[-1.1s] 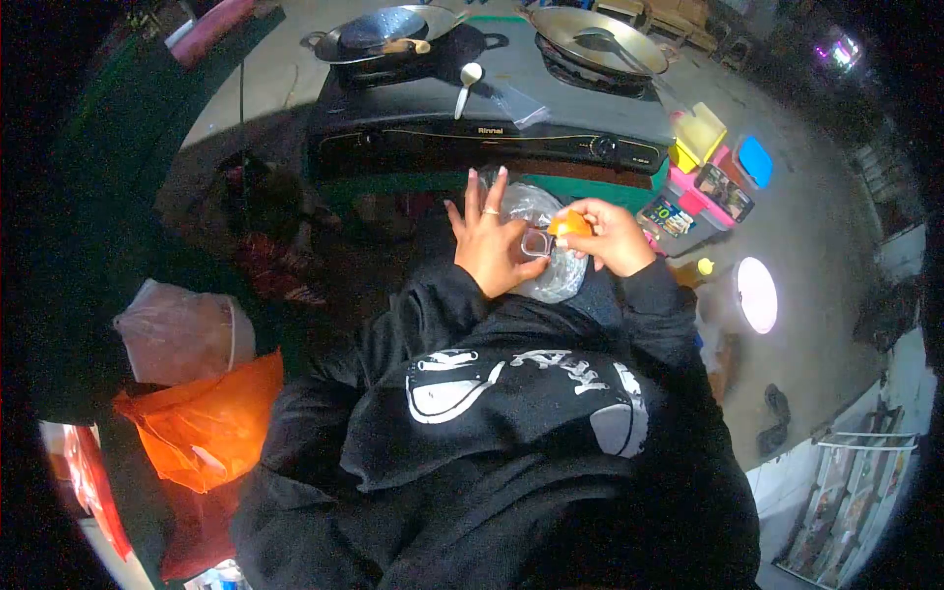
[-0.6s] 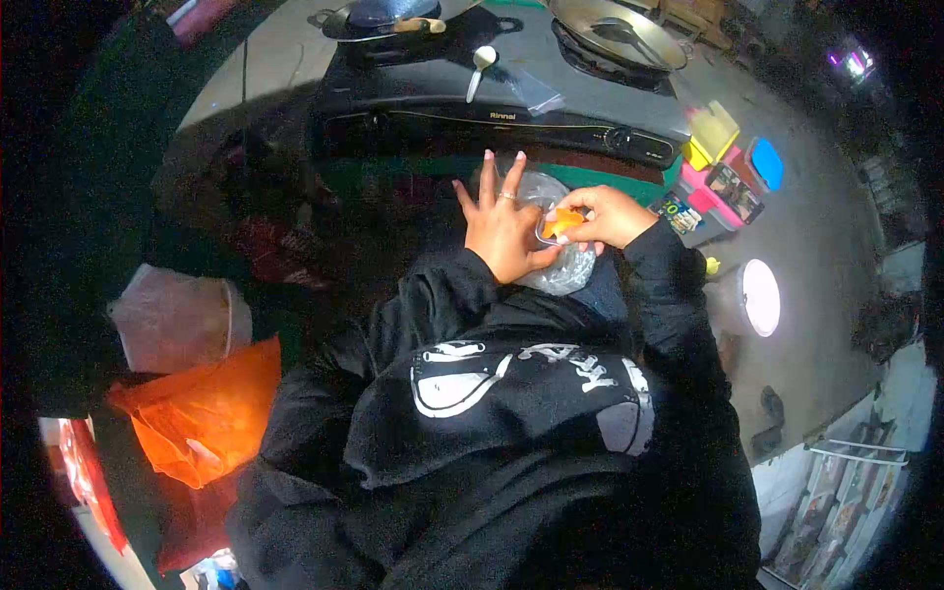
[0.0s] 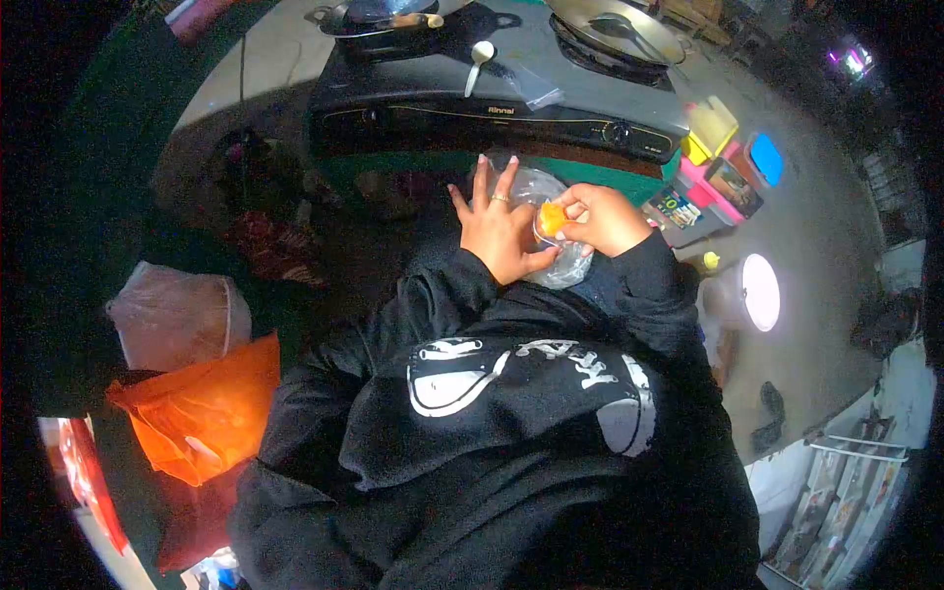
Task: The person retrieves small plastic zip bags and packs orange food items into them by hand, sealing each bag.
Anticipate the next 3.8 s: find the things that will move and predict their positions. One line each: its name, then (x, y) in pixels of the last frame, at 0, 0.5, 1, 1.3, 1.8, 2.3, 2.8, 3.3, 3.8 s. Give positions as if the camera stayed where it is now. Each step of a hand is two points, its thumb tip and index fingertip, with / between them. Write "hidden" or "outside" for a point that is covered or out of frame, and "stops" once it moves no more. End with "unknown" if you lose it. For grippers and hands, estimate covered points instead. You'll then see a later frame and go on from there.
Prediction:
small clear zip bag: (546, 232) (544, 231) (528, 220) (523, 220) (509, 212) (499, 205) (545, 226) stops
orange food piece: hidden hidden hidden hidden hidden (549, 235) (584, 204) (550, 217) (538, 229)
left hand: (550, 251)/(531, 212) (550, 251)/(528, 220) (539, 232)/(529, 209) (532, 234)/(526, 212) (522, 222)/(515, 201) (514, 213)/(501, 196) (552, 245)/(533, 219) (551, 246)/(527, 216) (547, 247)/(524, 218)
right hand: (559, 232)/(554, 211) (555, 211)/(555, 192) (508, 235)/(509, 233) (506, 231)/(506, 228) (524, 240)/(522, 235) (546, 245)/(543, 236) (576, 210)/(580, 197) (559, 219)/(559, 209) (561, 209)/(565, 202)

